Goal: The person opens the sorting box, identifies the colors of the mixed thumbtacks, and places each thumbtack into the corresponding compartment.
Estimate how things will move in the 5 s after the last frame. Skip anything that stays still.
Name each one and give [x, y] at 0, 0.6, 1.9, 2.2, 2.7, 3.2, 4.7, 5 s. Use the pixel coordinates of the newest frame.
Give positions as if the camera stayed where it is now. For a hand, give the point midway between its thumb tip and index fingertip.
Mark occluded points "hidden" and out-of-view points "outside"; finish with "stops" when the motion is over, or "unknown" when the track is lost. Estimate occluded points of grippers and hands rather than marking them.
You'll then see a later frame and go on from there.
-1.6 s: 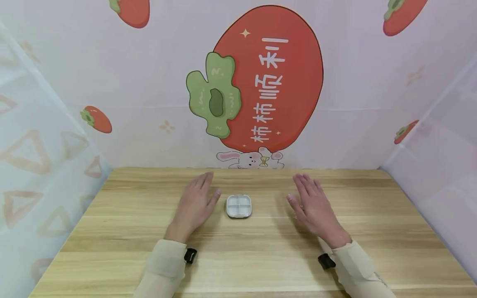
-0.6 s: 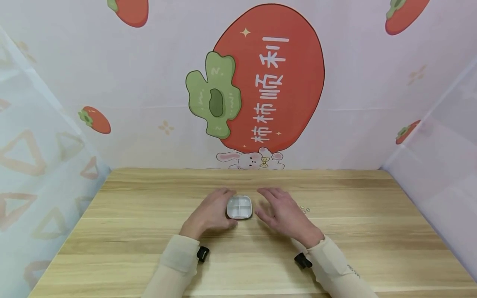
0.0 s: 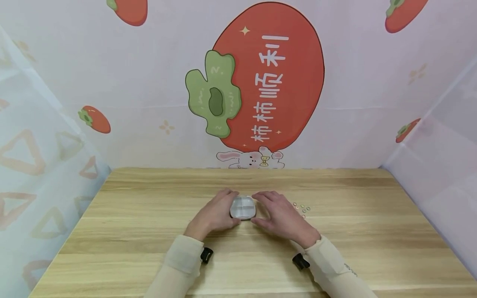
white four-compartment box with clear lid: [243, 208] [249, 212] [252, 213] stops
left hand: [236, 208] [242, 210] stops
right hand: [249, 211] [250, 215] [253, 217] [254, 217] [254, 214] [257, 215] [259, 207] [260, 205]

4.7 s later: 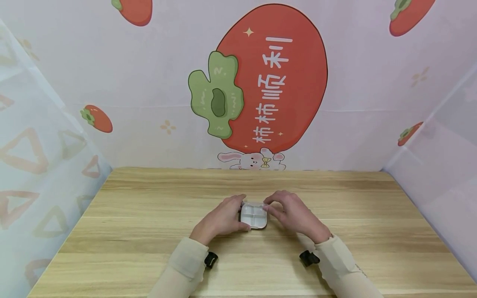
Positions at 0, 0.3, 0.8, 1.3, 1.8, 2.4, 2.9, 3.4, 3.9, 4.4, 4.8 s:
right hand: [260, 209] [261, 207] [262, 203] [264, 201] [265, 200] [266, 199] [274, 195] [288, 194] [293, 201] [295, 204] [297, 207]

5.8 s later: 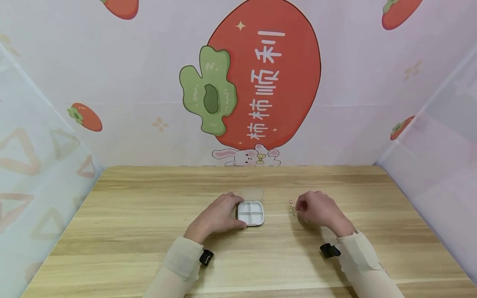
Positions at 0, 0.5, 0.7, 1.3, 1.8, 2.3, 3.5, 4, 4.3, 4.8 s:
small round metallic thumbtack: hidden [297, 212] [298, 213] [299, 213] [298, 214] [299, 214] [294, 207] [284, 204] stops
right hand: [296, 214] [297, 214] [298, 215] [298, 214] [296, 215] [298, 216] [294, 209] [283, 206] stops

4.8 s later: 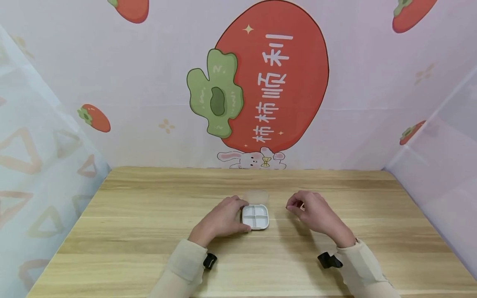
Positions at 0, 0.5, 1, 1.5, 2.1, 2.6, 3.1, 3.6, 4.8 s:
small round metallic thumbtack: [287, 208] [288, 208] [285, 210] [283, 208] [277, 208] [269, 209] [268, 213] [265, 217] [261, 221]
right hand: [286, 210] [287, 211] [284, 213] [281, 210] [275, 210] [267, 212] [265, 216] [263, 220] [258, 224]

